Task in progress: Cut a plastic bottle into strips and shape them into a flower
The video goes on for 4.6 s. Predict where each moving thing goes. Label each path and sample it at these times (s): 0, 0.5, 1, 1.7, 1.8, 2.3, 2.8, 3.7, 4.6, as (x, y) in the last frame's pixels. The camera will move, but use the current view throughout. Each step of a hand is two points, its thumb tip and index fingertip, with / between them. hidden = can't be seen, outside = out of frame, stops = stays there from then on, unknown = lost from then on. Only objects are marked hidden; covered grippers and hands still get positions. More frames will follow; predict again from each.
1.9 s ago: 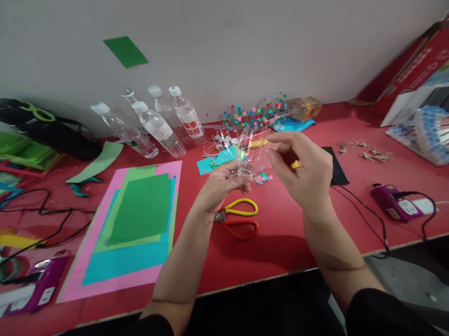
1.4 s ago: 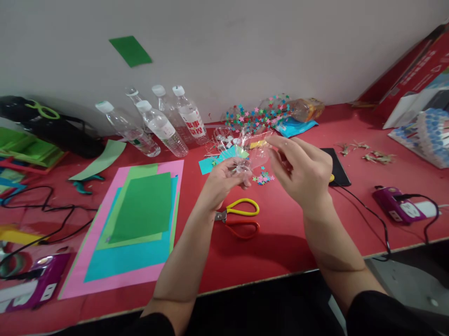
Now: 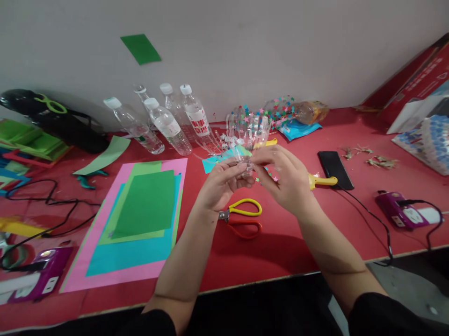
clear plastic bottle top cut into strips: (247, 148) (244, 147) (246, 150) (256, 160) (257, 160) (254, 157) (251, 153) stops
left hand: (249, 165)/(249, 165) (246, 163)/(245, 168) (254, 170)/(253, 166) (263, 178)/(261, 169) (264, 178)/(262, 170) (259, 172)/(261, 168) (253, 168)/(255, 169) (249, 165)/(252, 169) (249, 165)/(254, 168)
right hand: (259, 167)/(252, 167) (256, 171)/(247, 178) (261, 168)/(252, 171) (290, 149)/(282, 141) (289, 148)/(280, 146) (288, 156)/(288, 153) (270, 168)/(273, 155) (262, 168)/(262, 159) (262, 168)/(254, 175)

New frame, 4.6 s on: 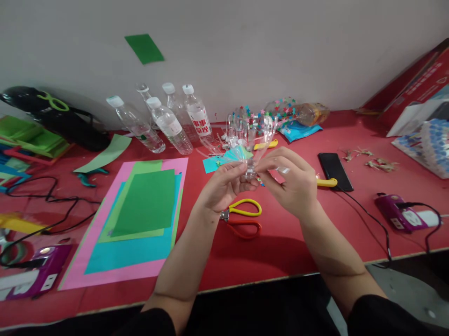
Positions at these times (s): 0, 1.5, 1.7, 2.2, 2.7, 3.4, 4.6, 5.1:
clear plastic bottle top cut into strips: (249, 151) (259, 160) (259, 160) (261, 160) (258, 158) (256, 157) stops
left hand: (250, 165)/(254, 168) (263, 176)/(260, 170) (264, 177)/(261, 171) (262, 175)/(265, 175) (254, 170)/(263, 173) (260, 174)/(263, 173) (261, 176)/(263, 173) (254, 168)/(259, 169)
right hand: (263, 168)/(255, 175) (290, 151)/(282, 137) (289, 150)/(282, 145) (293, 151)/(295, 155) (285, 162)/(287, 156) (279, 156)/(274, 136) (283, 154)/(277, 145) (278, 164)/(281, 155)

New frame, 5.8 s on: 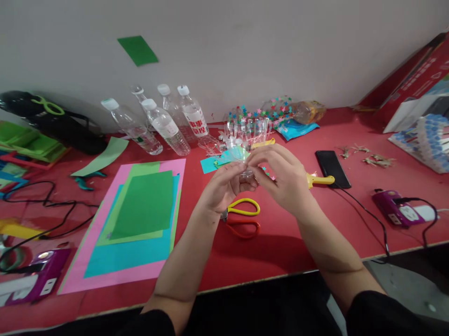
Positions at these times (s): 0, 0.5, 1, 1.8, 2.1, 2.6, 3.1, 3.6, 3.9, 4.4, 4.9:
clear plastic bottle top cut into strips: (247, 153) (245, 152) (246, 151) (242, 149) (248, 154) (252, 163) (254, 161) (252, 154) (252, 153) (250, 153) (243, 153)
left hand: (248, 164)/(252, 171) (245, 164)/(250, 170) (249, 168)/(253, 165) (250, 167)/(247, 158) (253, 171)/(254, 165) (256, 175)/(259, 170) (258, 176)/(259, 171) (251, 169)/(257, 168) (252, 170)/(255, 173) (249, 166)/(251, 170) (245, 163)/(248, 168)
right hand: (255, 165)/(250, 171) (256, 167)/(251, 176) (258, 166)/(253, 171) (275, 162)/(271, 165) (278, 160)/(274, 163) (287, 153)/(279, 137) (282, 154)/(277, 146) (278, 166)/(279, 161) (259, 173)/(257, 162) (258, 167)/(251, 171) (253, 170)/(246, 175)

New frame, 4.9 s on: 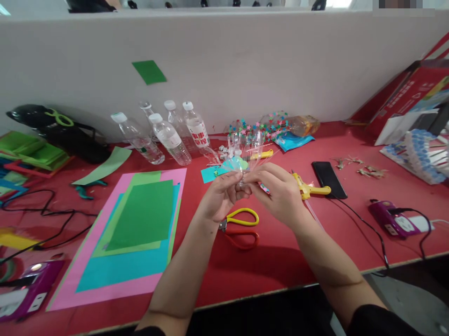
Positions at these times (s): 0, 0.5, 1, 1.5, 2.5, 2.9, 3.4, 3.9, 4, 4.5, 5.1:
clear plastic bottle top cut into strips: (243, 164) (242, 163) (246, 168) (254, 173) (252, 170) (250, 168) (249, 167) (247, 164) stops
left hand: (245, 174)/(247, 179) (252, 180)/(248, 176) (255, 182)/(251, 177) (258, 185)/(255, 179) (255, 182)/(254, 179) (252, 181)/(253, 179) (248, 177)/(252, 181) (248, 175)/(250, 177) (248, 175)/(251, 177) (248, 176)/(251, 178) (250, 178)/(250, 174)
right hand: (252, 181)/(246, 186) (253, 181)/(246, 185) (276, 172)/(268, 171) (282, 165)/(272, 151) (278, 171)/(279, 175) (259, 181)/(258, 169) (260, 176)/(252, 180) (256, 174)/(251, 172) (256, 175)/(251, 173) (258, 176)/(254, 171) (257, 182)/(247, 179)

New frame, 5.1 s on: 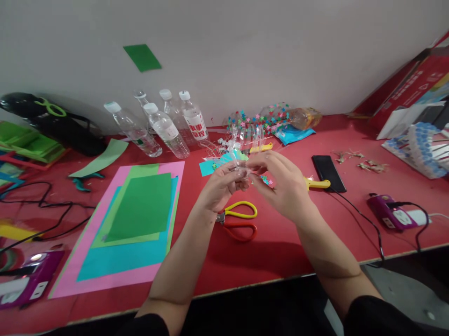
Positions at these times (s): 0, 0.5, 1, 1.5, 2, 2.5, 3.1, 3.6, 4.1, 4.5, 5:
clear plastic bottle top cut into strips: (243, 157) (254, 166) (256, 165) (250, 160) (248, 157) (247, 158) (245, 158) (247, 158) (255, 164) (261, 165) (259, 164)
left hand: (248, 170)/(248, 166) (257, 179)/(259, 175) (257, 179)/(259, 175) (252, 172)/(253, 170) (251, 171)/(255, 171) (248, 168)/(249, 172) (246, 168)/(248, 172) (250, 172)/(251, 174) (254, 179)/(262, 177) (258, 183)/(265, 181) (256, 178)/(263, 179)
right hand: (255, 173)/(245, 170) (281, 156)/(273, 143) (284, 155)/(282, 160) (280, 159)/(276, 162) (257, 171)/(259, 158) (254, 167)/(248, 171) (252, 169)/(247, 177) (253, 170)/(246, 174) (286, 152)/(279, 149) (281, 153)/(275, 146) (284, 155)/(284, 158)

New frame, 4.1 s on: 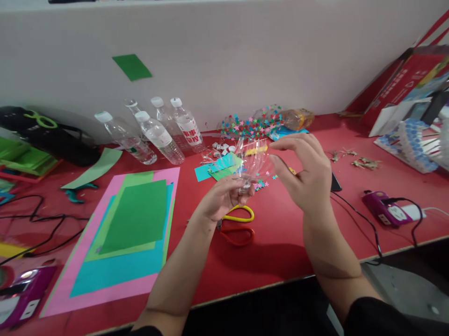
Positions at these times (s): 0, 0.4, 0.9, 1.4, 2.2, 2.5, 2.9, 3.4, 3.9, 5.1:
clear plastic bottle top cut into strips: (248, 168) (252, 169) (251, 168) (243, 163) (238, 159) (239, 158) (237, 160) (237, 160) (250, 169) (259, 177)
left hand: (246, 182)/(255, 180) (251, 186)/(258, 184) (249, 182)/(256, 182) (243, 175)/(250, 175) (240, 171)/(244, 177) (238, 172)/(243, 175) (237, 172)/(241, 176) (243, 177)/(245, 177) (250, 185)/(258, 184) (255, 190)/(266, 193)
right hand: (275, 155)/(268, 153) (271, 157)/(264, 149) (273, 158)/(273, 162) (264, 165)/(261, 167) (250, 171)/(241, 174) (249, 172)/(242, 175) (248, 174)/(242, 180) (247, 176)/(242, 180) (281, 155)/(274, 156) (277, 155)/(267, 154)

